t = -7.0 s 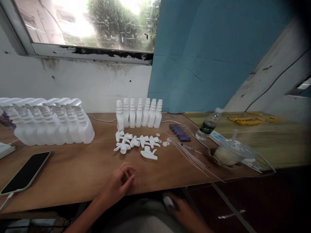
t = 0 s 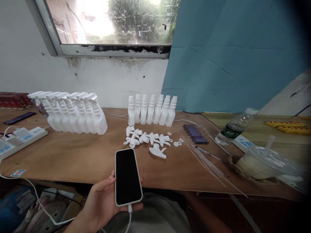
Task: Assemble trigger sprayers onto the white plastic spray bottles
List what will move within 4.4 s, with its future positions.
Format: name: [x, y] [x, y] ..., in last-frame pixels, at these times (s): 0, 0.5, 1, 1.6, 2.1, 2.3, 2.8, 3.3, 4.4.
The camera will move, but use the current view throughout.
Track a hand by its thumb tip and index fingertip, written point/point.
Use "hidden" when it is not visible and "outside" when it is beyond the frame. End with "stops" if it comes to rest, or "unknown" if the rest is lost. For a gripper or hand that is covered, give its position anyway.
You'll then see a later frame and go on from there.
smartphone in a pale case: [128, 177] [132, 185] [138, 196] [139, 198] [141, 200] stops
left hand: [119, 176]/[130, 168] [134, 218]/[129, 171] [138, 232]/[126, 175] outside/[128, 177] outside/[126, 177] outside/[126, 178] outside/[128, 178] outside/[127, 177] [139, 223]/[129, 177]

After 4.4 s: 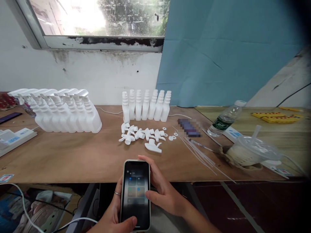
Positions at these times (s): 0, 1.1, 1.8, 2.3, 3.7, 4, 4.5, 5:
smartphone in a pale case: [136, 195] [135, 195] [136, 196] [136, 195] [110, 188] [116, 189] stops
white trigger sprayer head: [127, 138] [127, 138] [127, 138] [127, 138] [127, 138] [127, 138] [129, 139] [141, 152]
small white gasket ring: hidden hidden hidden hidden [171, 138] [170, 138] [176, 134] [148, 153]
left hand: [136, 217]/[125, 173] [137, 220]/[125, 173] [135, 224]/[125, 172] [138, 232]/[124, 174] [120, 172]/[119, 174] [118, 185]/[114, 182] [128, 142]/[131, 134] [139, 161]/[141, 153]
right hand: [145, 194]/[140, 158] [145, 195]/[140, 159] [145, 195]/[140, 160] [138, 195]/[139, 161] [181, 141]/[178, 140] [174, 138]/[169, 134] [177, 135]/[173, 134] [154, 155]/[149, 154]

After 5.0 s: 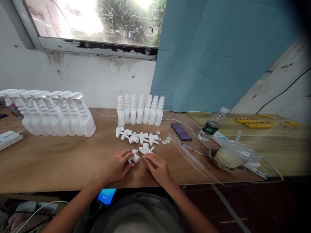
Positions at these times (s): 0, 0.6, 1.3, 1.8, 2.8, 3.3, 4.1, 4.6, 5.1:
white trigger sprayer head: [134, 157] [136, 161] [137, 162] [138, 161] [138, 161] [139, 163] [138, 164] [138, 165] [139, 154]
thin translucent dip tube: hidden hidden hidden hidden [178, 142] [155, 130] [144, 131] [138, 137] [126, 119]
left hand: [133, 165]/[134, 157] [134, 164]/[137, 156] [136, 167]/[138, 163] [135, 167]/[139, 162] [136, 167]/[139, 161] [138, 167]/[140, 158] [137, 167]/[138, 161] [137, 167]/[137, 165] [142, 152]/[139, 152]
right hand: [147, 159]/[142, 158] [145, 166]/[137, 160] [140, 165]/[137, 161] [140, 168]/[135, 159] [185, 149]/[183, 151] [148, 138]/[151, 146] [141, 141]/[143, 152] [138, 140]/[140, 151] [153, 158]/[140, 149]

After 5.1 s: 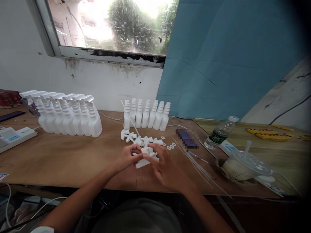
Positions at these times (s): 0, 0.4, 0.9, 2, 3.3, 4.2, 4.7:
white trigger sprayer head: [145, 157] [195, 147] [229, 139] [144, 126] [143, 129] stops
white plastic spray bottle: [127, 116] [126, 117] [128, 120] [141, 155] [140, 157] [138, 159] [137, 159]
thin translucent dip tube: [133, 123] [174, 129] [169, 125] hidden hidden hidden hidden
left hand: [147, 156]/[143, 156] [130, 111]/[125, 107] [132, 118]/[134, 107] [146, 143]/[145, 126] [138, 125]/[138, 126] [136, 127]/[137, 126] [135, 127]/[136, 127]
right hand: [157, 163]/[146, 153] [181, 146]/[194, 136] [211, 142]/[212, 136] [143, 136]/[147, 134] [137, 136]/[140, 129] [133, 138]/[140, 130] [136, 137]/[136, 129]

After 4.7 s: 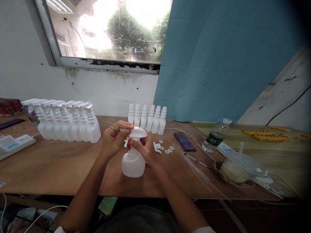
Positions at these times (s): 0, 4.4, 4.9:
smartphone in a pale case: [107, 205] [118, 206] [127, 203]
white trigger sprayer head: [137, 134] [96, 108] [96, 108]
white plastic spray bottle: [133, 162] [101, 129] [101, 129]
left hand: [131, 132]/[132, 131] [121, 195]/[122, 193] [137, 215]/[138, 220]

